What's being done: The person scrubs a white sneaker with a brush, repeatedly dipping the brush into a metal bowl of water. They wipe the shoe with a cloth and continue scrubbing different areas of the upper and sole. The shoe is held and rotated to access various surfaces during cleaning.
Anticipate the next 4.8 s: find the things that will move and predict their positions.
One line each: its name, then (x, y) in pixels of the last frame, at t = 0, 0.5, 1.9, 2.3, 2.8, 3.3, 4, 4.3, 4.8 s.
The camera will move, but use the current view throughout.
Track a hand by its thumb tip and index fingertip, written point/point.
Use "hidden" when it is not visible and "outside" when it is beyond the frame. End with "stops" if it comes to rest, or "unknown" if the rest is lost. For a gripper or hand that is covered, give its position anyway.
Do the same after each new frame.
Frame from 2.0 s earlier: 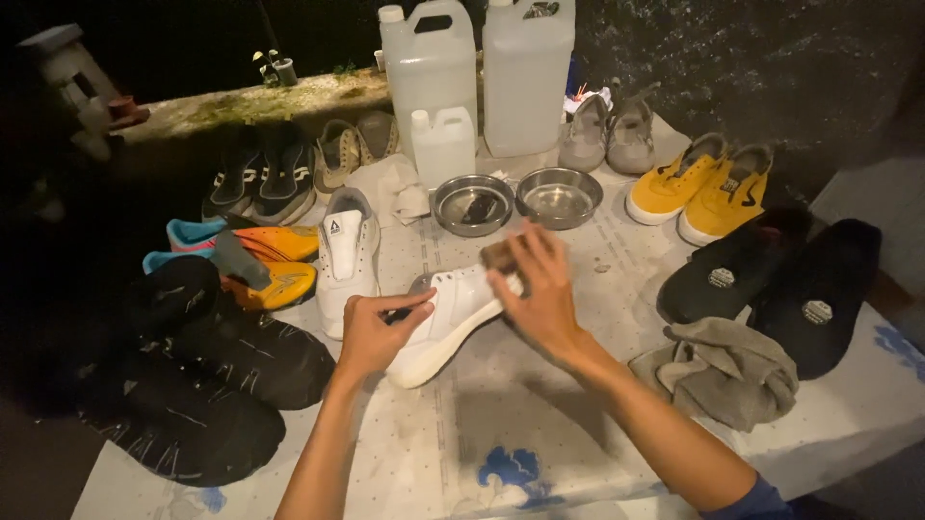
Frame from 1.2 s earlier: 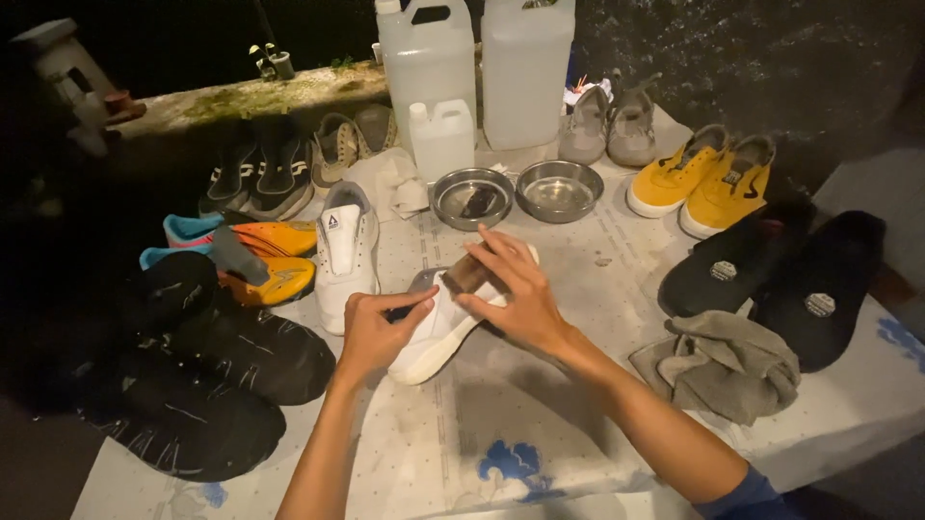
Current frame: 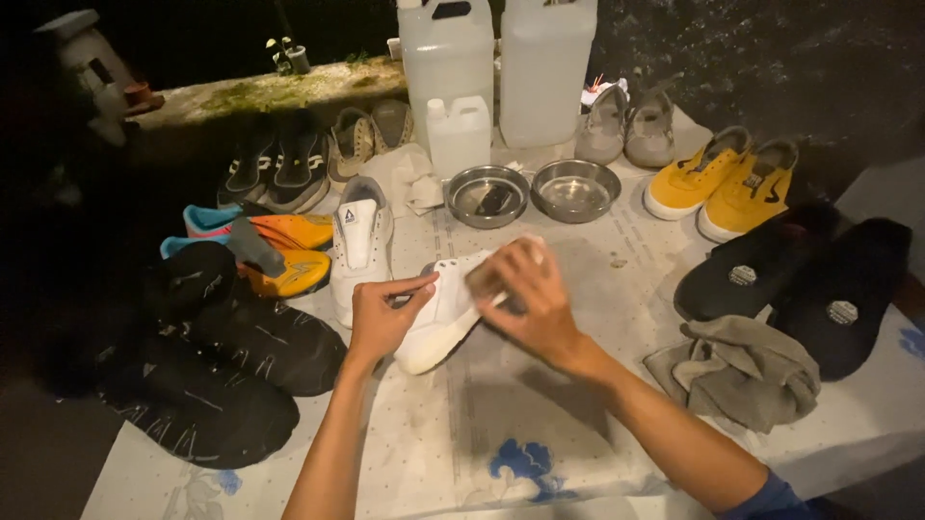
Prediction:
white sneaker: (454, 305) (448, 299) (453, 299) (455, 301) (463, 306) (465, 311) (474, 314) (476, 314) (481, 316)
wooden scrub brush: (488, 279) (486, 279) (497, 278) (496, 272) (529, 237) (495, 265) (516, 259) (506, 267) (546, 247)
left hand: (433, 291)/(436, 277) (421, 285)/(424, 269) (428, 289)/(430, 273) (437, 296)/(435, 276) (445, 304)/(447, 283) (456, 308)/(459, 293) (466, 315)/(480, 306) (467, 315)/(481, 308) (470, 321)/(486, 316)
right hand: (475, 298)/(487, 258) (473, 307)/(484, 270) (484, 303)/(489, 263) (480, 296)/(487, 254) (511, 254)/(530, 220) (481, 288)/(490, 244) (501, 276)/(510, 241) (492, 282)/(496, 248) (532, 260)/(543, 229)

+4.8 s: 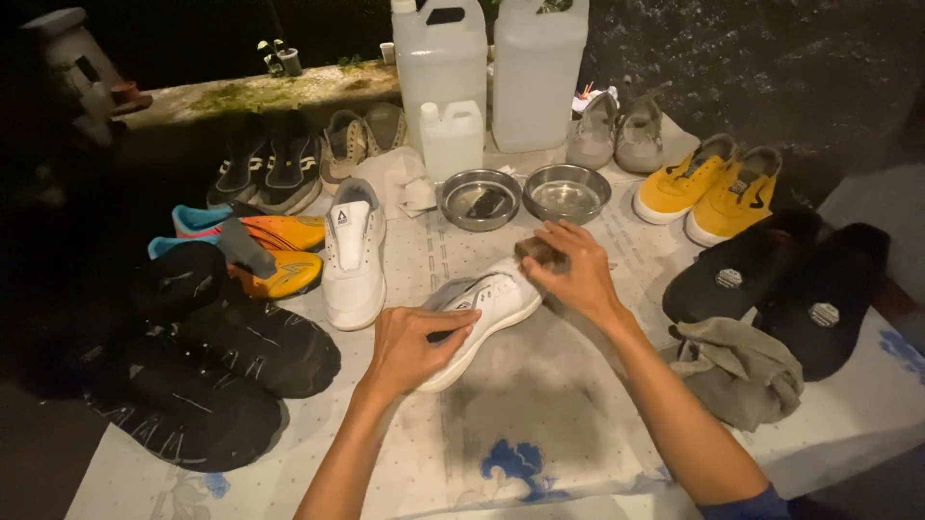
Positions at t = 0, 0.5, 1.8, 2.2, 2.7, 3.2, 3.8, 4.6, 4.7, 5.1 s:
wooden scrub brush: (538, 251) (524, 271) (514, 262) (524, 246) (542, 256) (540, 250) (540, 247) (554, 246) (542, 259) (519, 255)
left hand: (463, 324)/(479, 320) (472, 339)/(488, 335) (478, 345)/(494, 341) (476, 343)/(491, 342) (475, 345)/(491, 340) (473, 345)/(491, 341) (473, 345)/(491, 340) (472, 336)/(485, 333) (465, 332)/(481, 326) (450, 313)/(461, 304)
right hand: (524, 264)/(535, 233) (515, 282)/(515, 249) (502, 278)/(505, 245) (506, 260)/(517, 231) (531, 275)/(530, 241) (527, 254)/(527, 230) (527, 244)/(530, 229) (538, 255)/(545, 229) (528, 260)/(531, 233) (506, 271)/(513, 234)

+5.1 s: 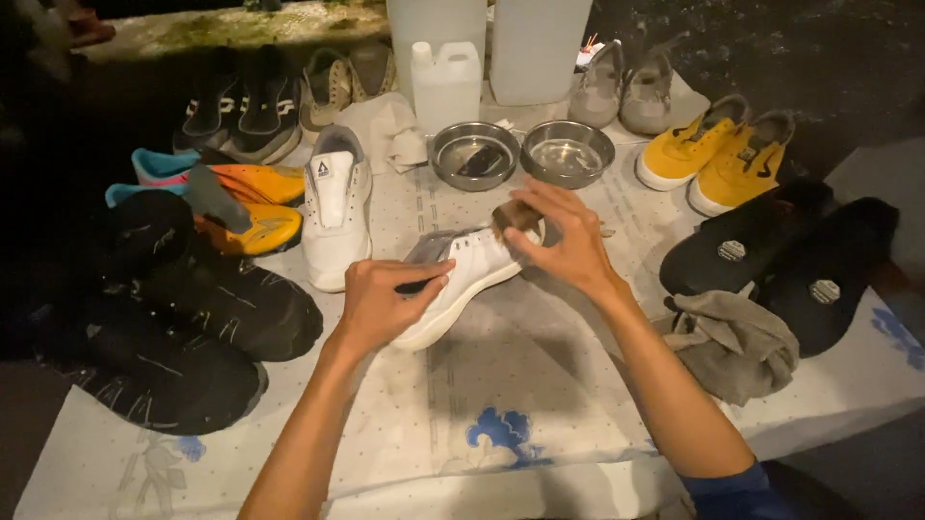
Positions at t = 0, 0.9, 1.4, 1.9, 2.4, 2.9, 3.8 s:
white sneaker: (461, 277) (440, 271) (432, 263) (441, 258) (441, 259) (445, 277) (435, 301)
wooden scrub brush: (517, 218) (502, 219) (480, 245) (599, 181) (580, 288) stops
gray cloth: (730, 344) (730, 344) (730, 344) (730, 344) (730, 344) (690, 343) (473, 297)
left hand: (440, 278)/(452, 269) (419, 264)/(421, 248) (411, 257)/(412, 239) (409, 252)/(410, 235) (419, 258)/(416, 235) (415, 268)/(411, 243) (426, 285)/(428, 260)
right hand: (502, 235)/(512, 195) (490, 233)/(509, 196) (459, 268)/(470, 229) (627, 168)/(637, 176) (581, 320)/(610, 308) (706, 358)/(717, 320) (451, 301)/(451, 267)

